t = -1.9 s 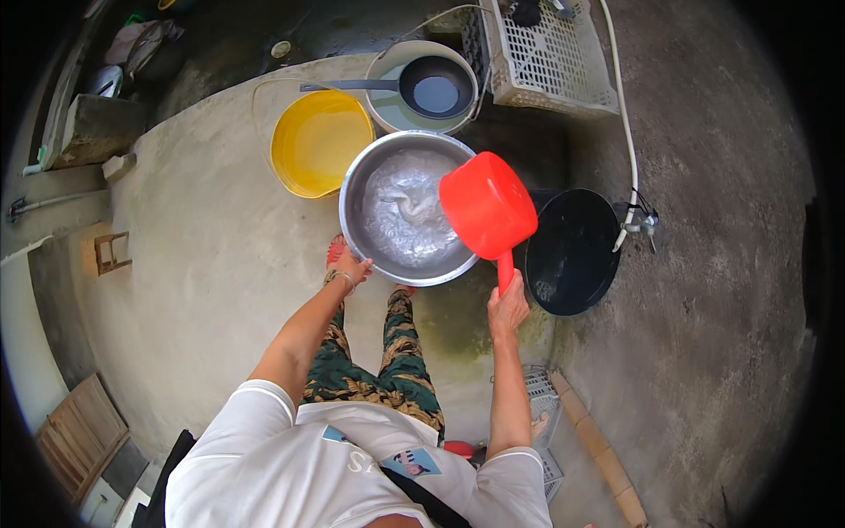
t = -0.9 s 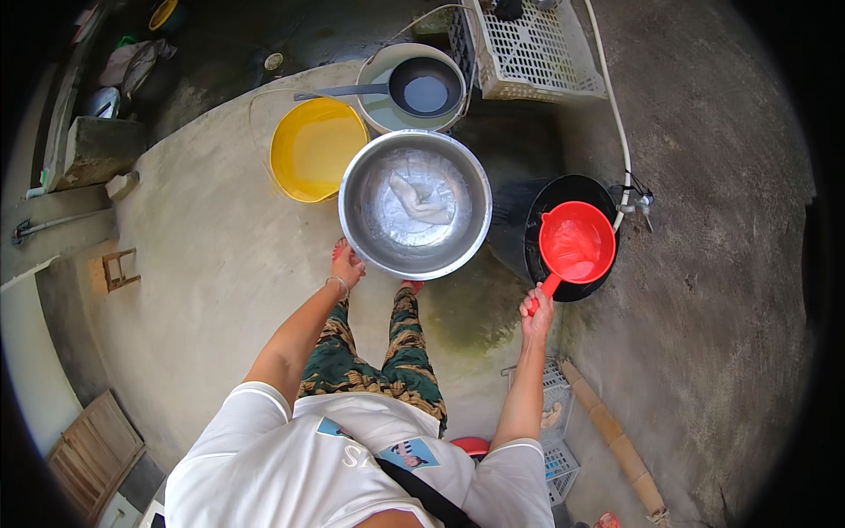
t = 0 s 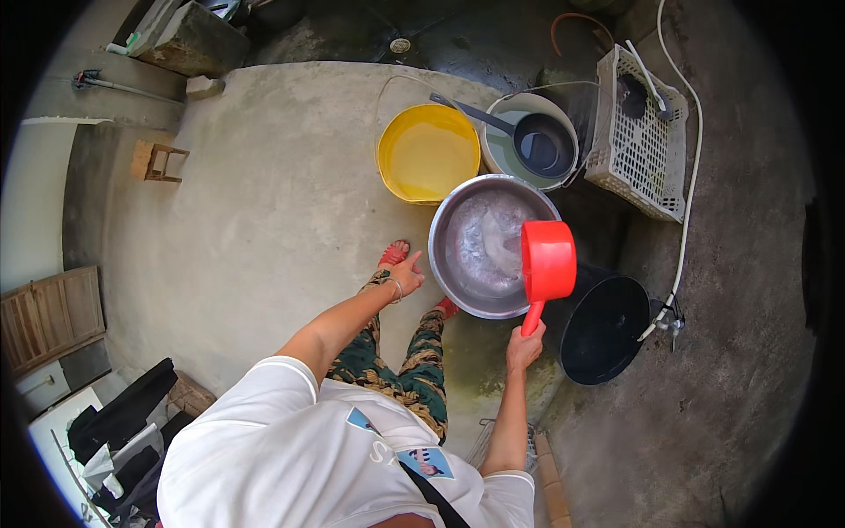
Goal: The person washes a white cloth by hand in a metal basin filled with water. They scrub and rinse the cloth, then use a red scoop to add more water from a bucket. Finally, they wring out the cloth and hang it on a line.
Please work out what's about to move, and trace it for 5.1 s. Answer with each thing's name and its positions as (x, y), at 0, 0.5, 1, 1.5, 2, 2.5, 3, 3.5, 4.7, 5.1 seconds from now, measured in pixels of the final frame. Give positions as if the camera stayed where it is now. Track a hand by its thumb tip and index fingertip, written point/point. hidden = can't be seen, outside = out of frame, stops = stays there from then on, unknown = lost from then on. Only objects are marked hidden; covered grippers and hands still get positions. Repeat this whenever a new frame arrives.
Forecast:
red plastic water scoop: (548, 261) (555, 217) (538, 149) (552, 151) (545, 148) stops
small wooden stool: (154, 161) (154, 161) (154, 161) (154, 161) (154, 161) (154, 161) (154, 161) (155, 160) (203, 309) (278, 378)
left hand: (417, 279)/(417, 252) (388, 270)/(387, 245) (317, 253)/(315, 231) (299, 286)/(296, 270) (273, 312)/(266, 306) (201, 281)/(199, 281) (204, 299)/(209, 306) (163, 236)/(169, 242) (256, 184)/(273, 189) (275, 171)/(294, 169)
right hand: (523, 327)/(538, 318) (525, 288)/(542, 279) (512, 180)/(512, 183) (549, 160)/(536, 165) (473, 166)/(466, 174) (258, 116)/(264, 127) (166, 147)/(172, 150) (156, 169)/(162, 168) (174, 293)/(178, 295) (226, 368)/(238, 375)

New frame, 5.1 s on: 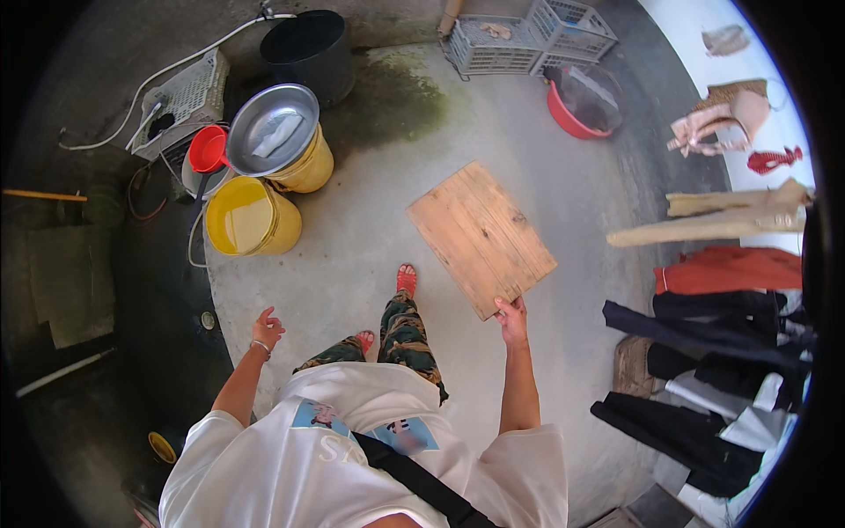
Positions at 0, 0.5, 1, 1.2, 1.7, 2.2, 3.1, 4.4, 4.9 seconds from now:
small wooden stool: (482, 239) (467, 192) (475, 194) (403, 195) (409, 203) hidden hidden hidden hidden
left hand: (280, 323)/(275, 307) (281, 307)/(270, 294) (266, 209)/(259, 197) (273, 178)/(268, 167) (321, 139)/(315, 125) (305, 123)/(300, 109) (265, 148)/(262, 157) (258, 153)/(267, 152) (261, 146)/(267, 141)
right hand: (500, 298)/(508, 286) (494, 198)/(499, 183) (474, 199)/(472, 200) (444, 189)/(447, 190) (425, 164)/(430, 167) (399, 132)/(400, 137) (285, 128)/(287, 123) (266, 143)/(269, 142) (253, 132)/(262, 138)

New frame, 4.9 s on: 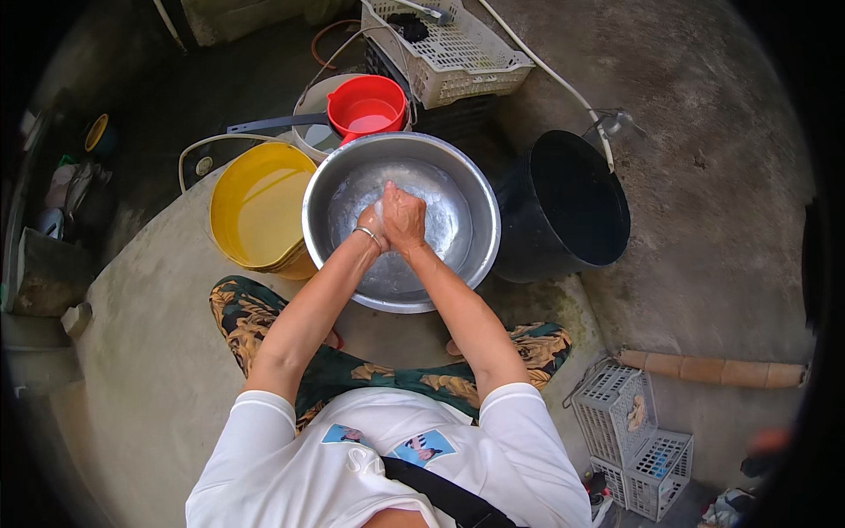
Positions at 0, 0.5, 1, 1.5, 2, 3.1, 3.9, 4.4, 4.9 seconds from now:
white cloth: (380, 211) (388, 229) (373, 219) (401, 208) (392, 213) (386, 218) (393, 230) (384, 221) (399, 229)
left hand: (387, 194)/(398, 202) (366, 201)/(375, 215) (373, 197)/(390, 206) (383, 197)/(394, 202) (372, 193)/(388, 205) (365, 199)/(378, 212) (370, 210)/(365, 201) (371, 196)/(378, 176) (378, 215)/(364, 207)
right hand: (390, 184)/(388, 202) (393, 218)/(408, 203) (358, 214)/(371, 221) (413, 173)/(415, 188) (395, 210)/(409, 197) (394, 207)/(403, 202) (428, 234)/(429, 215) (401, 224)/(398, 213) (408, 217)/(413, 205)

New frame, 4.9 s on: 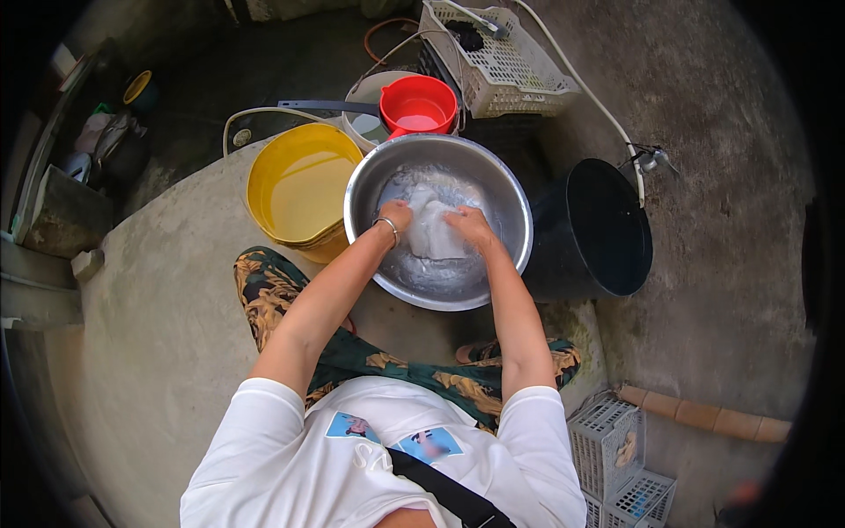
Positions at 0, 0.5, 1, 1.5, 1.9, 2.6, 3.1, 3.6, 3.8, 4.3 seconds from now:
white cloth: (433, 230) (410, 218) (447, 216) (433, 213) (432, 218) (429, 227) (435, 223) (442, 218) (427, 232) (433, 221)
left hand: (415, 213)/(401, 203) (410, 184)/(429, 204) (432, 195)/(436, 209) (411, 191)/(419, 203) (427, 187)/(438, 205) (407, 192)/(410, 207) (418, 191)/(431, 209) (435, 192)/(434, 205) (408, 198)/(401, 205) (420, 200)/(414, 198)
right hand: (444, 219)/(449, 208) (402, 212)/(409, 222) (459, 183)/(463, 200) (442, 208)/(449, 212) (410, 203)/(410, 215) (444, 214)/(458, 206) (410, 201)/(413, 212) (461, 189)/(460, 204) (451, 216)/(466, 219) (451, 201)/(456, 197)

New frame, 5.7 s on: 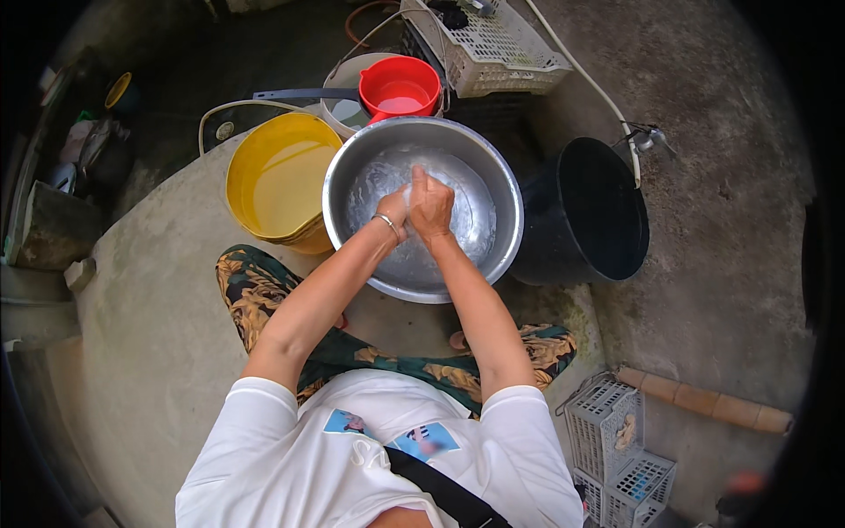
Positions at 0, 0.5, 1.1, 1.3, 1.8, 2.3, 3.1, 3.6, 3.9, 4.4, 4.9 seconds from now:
white cloth: (408, 198) (412, 197) (390, 204) (434, 196) (419, 219) (419, 194) (404, 212) (395, 199) (424, 201) (405, 208) (396, 204)
left hand: (413, 182)/(424, 194) (388, 179)/(390, 194) (400, 180)/(416, 193) (424, 175)/(428, 186) (414, 203)/(406, 209) (390, 179)/(392, 174) (398, 185)/(400, 195) (410, 176)/(426, 187) (404, 177)/(417, 189) (389, 180)/(403, 196) (420, 175)/(430, 189)
right hand: (420, 165)/(418, 185) (429, 209)/(443, 192) (400, 181)/(400, 200) (441, 168)/(438, 188) (433, 199)/(437, 204) (445, 180)/(451, 180) (409, 193)/(414, 202) (400, 174)/(402, 192) (442, 169)/(444, 182) (408, 202)/(416, 194) (403, 177)/(406, 195)

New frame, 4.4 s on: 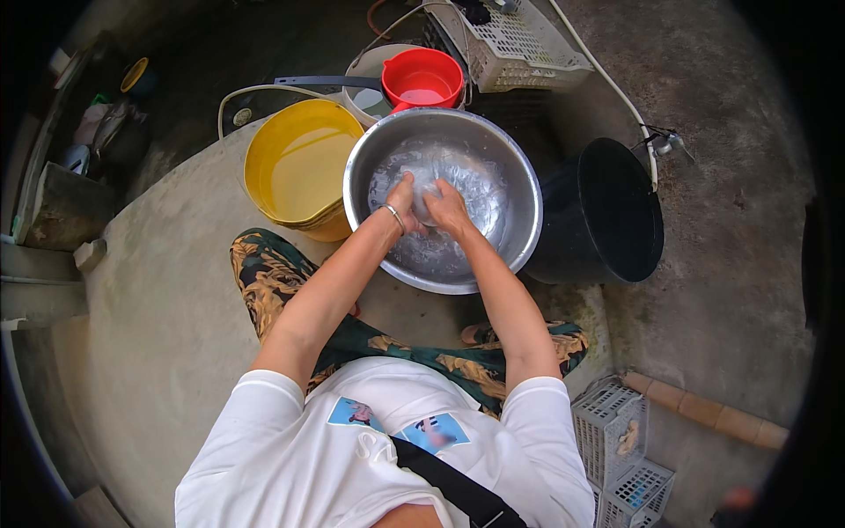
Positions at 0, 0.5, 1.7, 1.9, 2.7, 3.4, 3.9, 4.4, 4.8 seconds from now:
white cloth: (424, 198) (416, 193) (458, 196) (455, 196) (441, 194) (424, 210) (443, 199) (440, 175) (428, 206)
left hand: (409, 169)/(422, 187) (441, 166)/(450, 180) (430, 186)/(432, 175) (425, 183)/(430, 169) (404, 165)/(394, 155) (406, 165)/(405, 154) (432, 173)/(440, 183) (423, 176)/(437, 157) (414, 176)/(406, 167)
right hand: (427, 193)/(435, 184) (425, 166)/(427, 184) (490, 160)/(490, 155) (496, 165)/(497, 158) (449, 189)/(463, 181) (428, 185)/(434, 183) (455, 170)/(450, 178) (470, 166)/(453, 171) (436, 187)/(448, 179)

